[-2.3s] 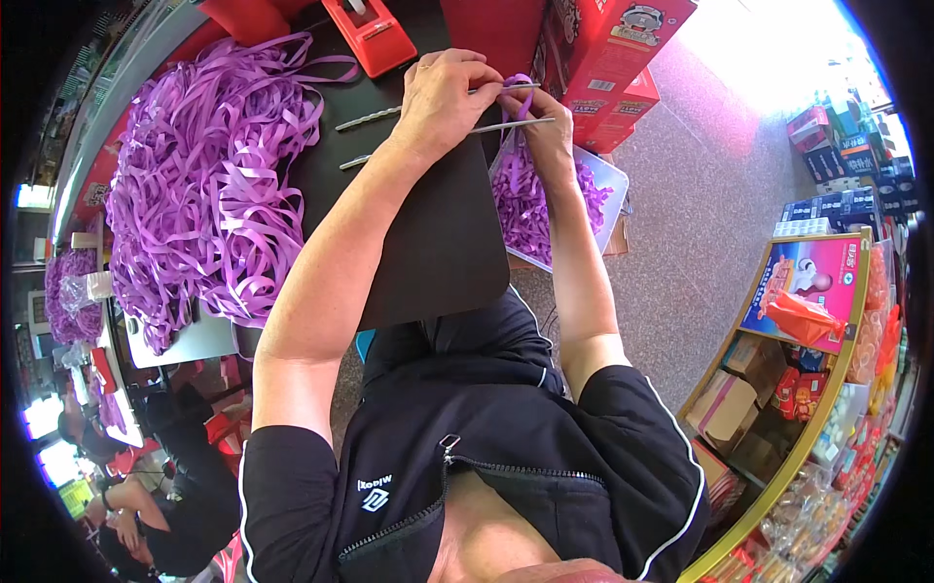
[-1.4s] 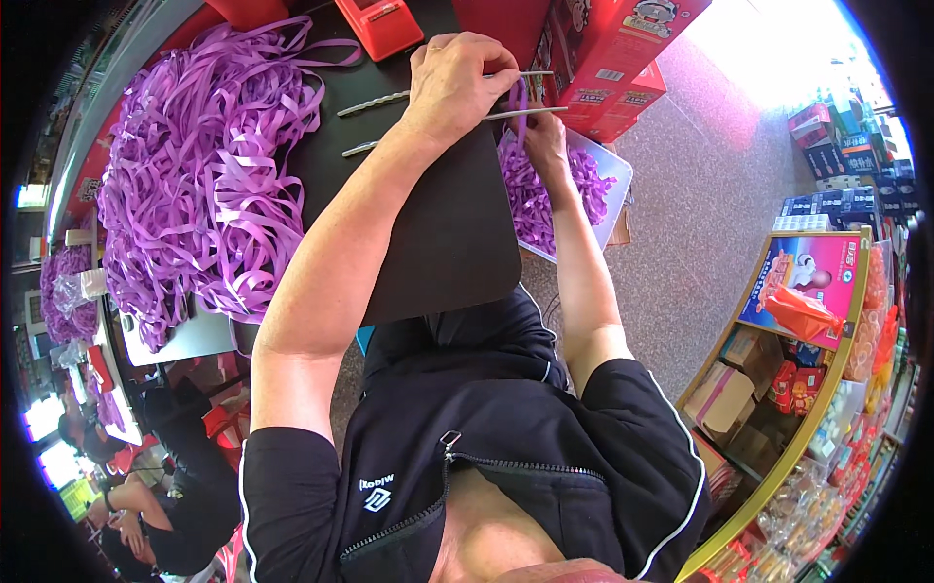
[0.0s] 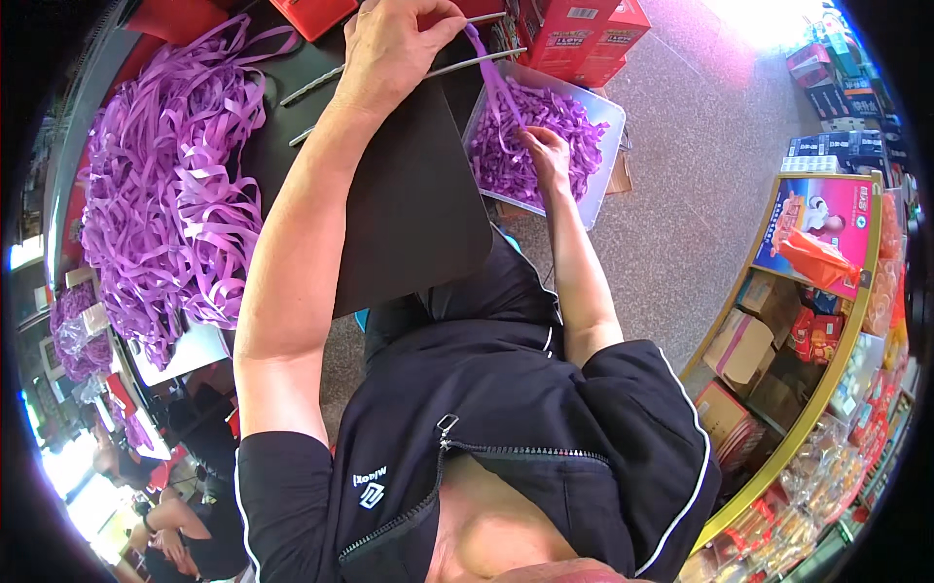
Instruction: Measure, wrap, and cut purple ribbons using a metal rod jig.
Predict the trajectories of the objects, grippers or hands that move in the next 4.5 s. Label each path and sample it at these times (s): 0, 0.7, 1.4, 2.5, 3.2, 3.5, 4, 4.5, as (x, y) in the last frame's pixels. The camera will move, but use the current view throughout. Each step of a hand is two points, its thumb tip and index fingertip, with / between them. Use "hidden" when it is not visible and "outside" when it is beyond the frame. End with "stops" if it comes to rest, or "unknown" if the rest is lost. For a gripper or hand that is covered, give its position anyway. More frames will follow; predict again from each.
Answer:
purple ribbon strip: (495, 87) (484, 80) (479, 77) (478, 89) (482, 107) (488, 112) (503, 131) (516, 153)
right hand: (522, 131)/(520, 129) (493, 114)/(488, 114) (483, 108)/(479, 112) (483, 139)/(491, 133) (498, 187)/(502, 164) (504, 196)/(507, 185) (533, 247)/(532, 241) (548, 295)/(545, 283)

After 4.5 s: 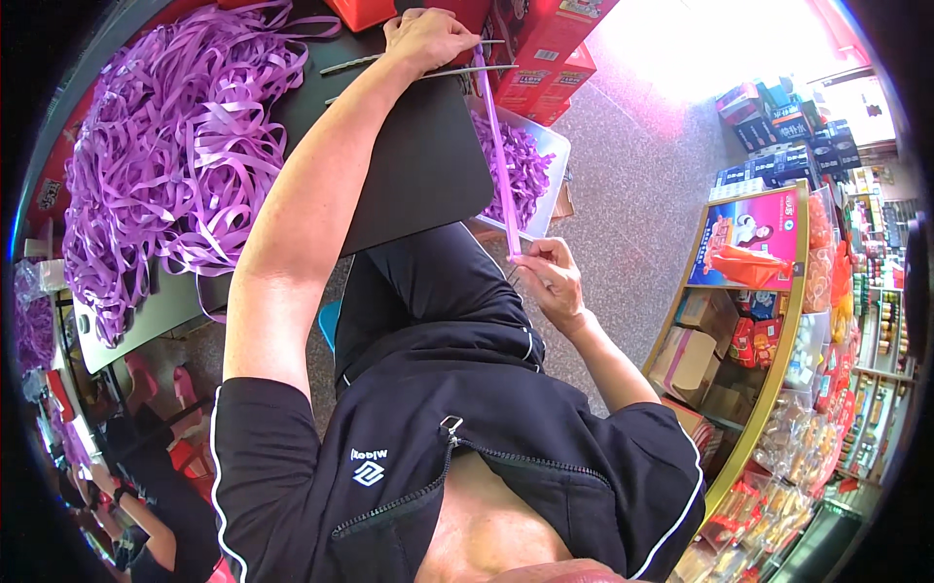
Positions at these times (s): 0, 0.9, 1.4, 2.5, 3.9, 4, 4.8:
purple ribbon strip: (498, 149) (530, 118) (520, 119) (469, 34) (487, 110) (487, 108) (497, 32)
left hand: (474, 41)/(465, 34) (482, 43)/(471, 40) (478, 42)/(471, 42) (456, 56)/(461, 49) stops
right hand: (521, 272)/(518, 260) (571, 224)/(566, 183) (580, 241)/(557, 213) outside (512, 190)/(500, 179) (515, 190)/(501, 179) outside

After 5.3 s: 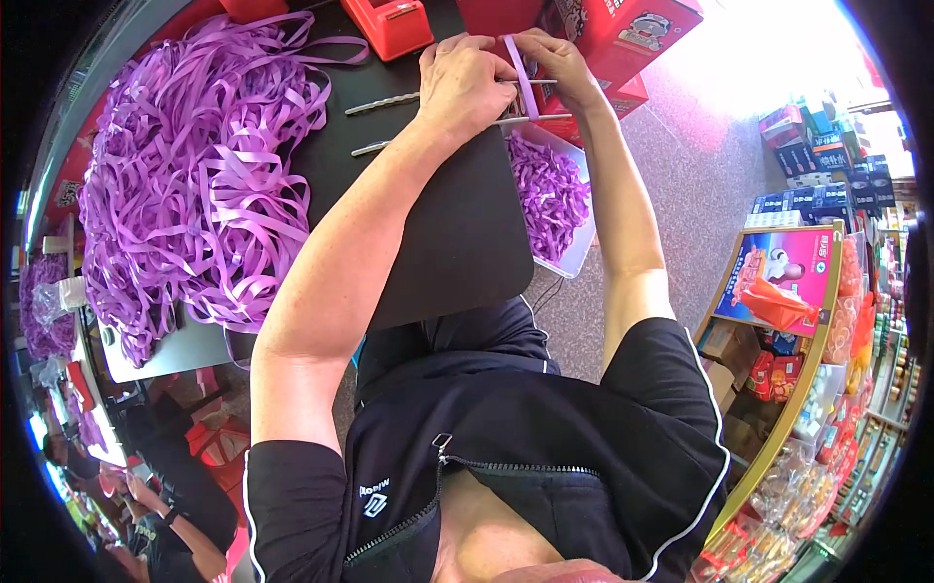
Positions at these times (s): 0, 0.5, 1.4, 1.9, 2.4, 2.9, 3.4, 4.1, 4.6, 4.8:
purple ribbon strip: (524, 85) (526, 97) (521, 96) (526, 104) (529, 102) (526, 98) (535, 104) hidden hidden hidden
left hand: (505, 89)/(511, 71) (502, 83)/(519, 52) (497, 83)/(517, 65) (500, 80)/(518, 66) (519, 89)/(526, 89) (491, 61)/(522, 63) (494, 67)/(531, 64) (490, 64)/(532, 62) (496, 66)/(547, 52) (490, 67)/(545, 50)
right hand: (521, 44)/(506, 42) (529, 86)/(516, 82) (518, 75)/(508, 73) (548, 131)/(526, 130) (551, 108)/(528, 122) (568, 109)/(542, 119) outside outside/(433, 4) (425, 12)/(433, 27) (424, 14)/(431, 27)

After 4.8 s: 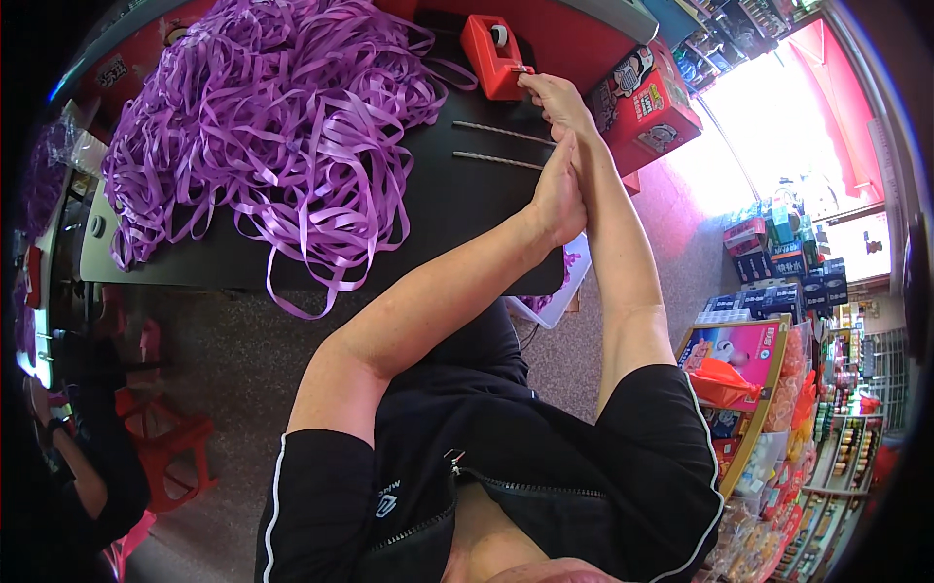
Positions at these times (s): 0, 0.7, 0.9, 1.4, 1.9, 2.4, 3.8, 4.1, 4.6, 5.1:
purple ribbon strip: hidden hidden hidden (581, 170) (580, 174) (580, 164) (567, 165) (572, 167) (567, 166) (563, 164)
small piece of clear tape: (522, 70) (516, 67) (514, 89) hidden hidden hidden hidden hidden hidden hidden
left hand: (568, 132)/(600, 132) (555, 122)/(598, 132) (547, 125)/(588, 139) (581, 146)/(592, 151) (580, 158)/(583, 159) (591, 166)/(589, 163) unknown
right hand: (521, 77)/(519, 88) (516, 77)/(515, 88) (517, 90)/(515, 99) (613, 151)/(591, 147) (595, 180)/(596, 163) (622, 152)/(604, 150) (570, 154)/(571, 164) (568, 157)/(571, 163) (567, 157)/(571, 160) (563, 161)/(575, 151)

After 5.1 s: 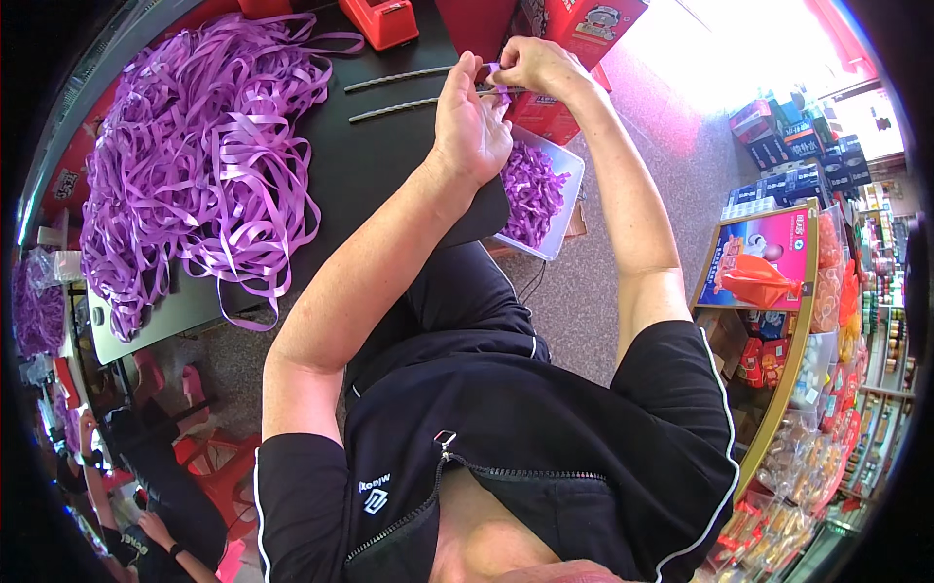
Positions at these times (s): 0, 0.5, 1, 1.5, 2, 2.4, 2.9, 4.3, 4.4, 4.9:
right hand: (495, 81)/(510, 67) (541, 77)/(536, 81) (513, 90)/(496, 87) (503, 92)/(481, 91) (510, 84)/(496, 82) (535, 66)/(508, 79) (529, 72)/(515, 78) (524, 65)/(527, 75) (502, 75)/(519, 78) (510, 77)/(511, 83)

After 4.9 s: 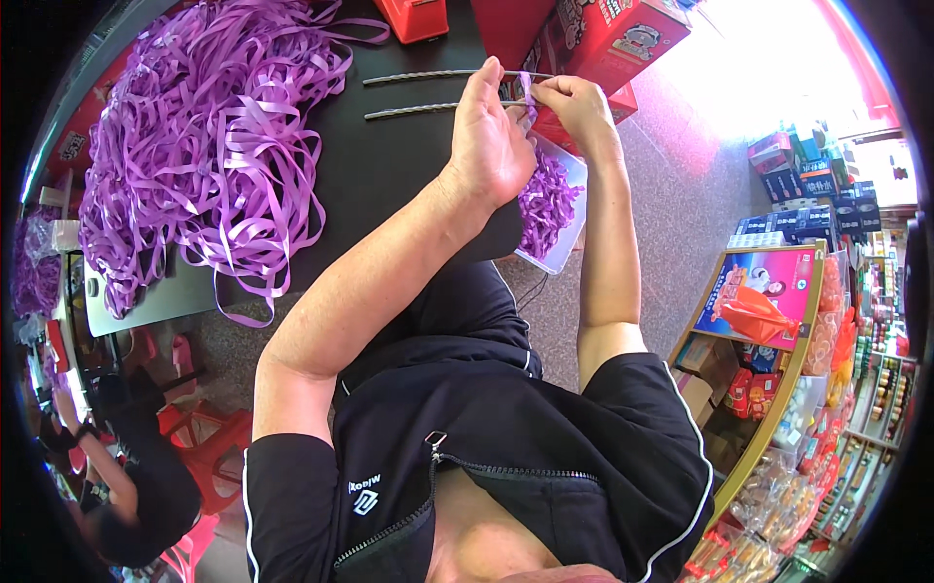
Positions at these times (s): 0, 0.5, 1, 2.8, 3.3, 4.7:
purple ribbon strip: (527, 93) (526, 94) (520, 96) (543, 98) (547, 100) hidden
left hand: (485, 63)/(507, 68) (504, 64)/(517, 70) (506, 117)/(492, 56) unknown
right hand: (536, 87)/(536, 92) (526, 86)/(520, 95) (506, 69)/(512, 85) (546, 66)/(534, 82) (548, 81)/(535, 87) (530, 131)/(533, 129)

